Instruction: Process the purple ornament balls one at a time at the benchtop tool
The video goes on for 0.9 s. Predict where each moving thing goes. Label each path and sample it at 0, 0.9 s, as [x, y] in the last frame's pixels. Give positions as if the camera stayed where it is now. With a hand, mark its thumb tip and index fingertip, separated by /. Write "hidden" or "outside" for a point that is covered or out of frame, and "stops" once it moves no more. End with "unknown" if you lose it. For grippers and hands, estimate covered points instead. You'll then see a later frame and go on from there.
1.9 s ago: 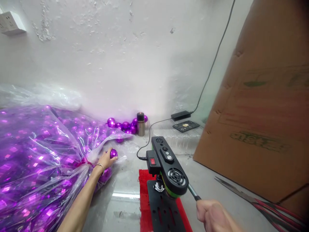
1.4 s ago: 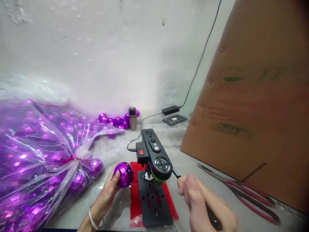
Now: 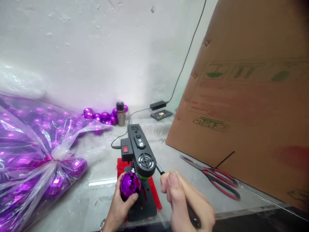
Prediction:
purple faceted ornament ball: [130, 186] [138, 189]
left hand: [135, 191]/[126, 173] [142, 201]/[129, 176]

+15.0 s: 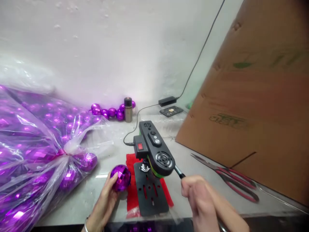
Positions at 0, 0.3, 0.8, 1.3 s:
purple faceted ornament ball: [120, 178] [135, 179] [146, 186] [138, 183]
left hand: [118, 171]/[119, 167] [137, 177]/[127, 168] [151, 194]/[137, 172] [135, 182]/[130, 172]

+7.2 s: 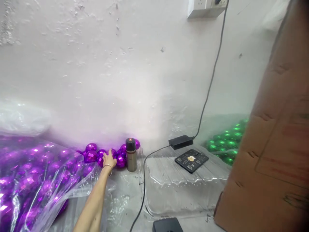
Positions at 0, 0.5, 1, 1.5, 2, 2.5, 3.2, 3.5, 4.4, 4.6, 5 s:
purple faceted ornament ball: [112, 155] [95, 162] outside outside outside outside outside outside outside outside outside
left hand: [117, 158]/[113, 151] [91, 156]/[98, 157] outside unknown

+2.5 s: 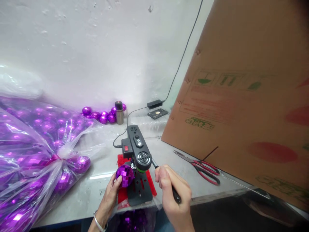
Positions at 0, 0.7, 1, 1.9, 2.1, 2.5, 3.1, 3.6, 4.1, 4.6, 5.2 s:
purple faceted ornament ball: [125, 176] [136, 179] [137, 179] [139, 179] [139, 179] [139, 179] [137, 181] [124, 176] [128, 175] [134, 180] [139, 181]
left hand: [121, 173]/[122, 169] [141, 185]/[133, 170] unknown

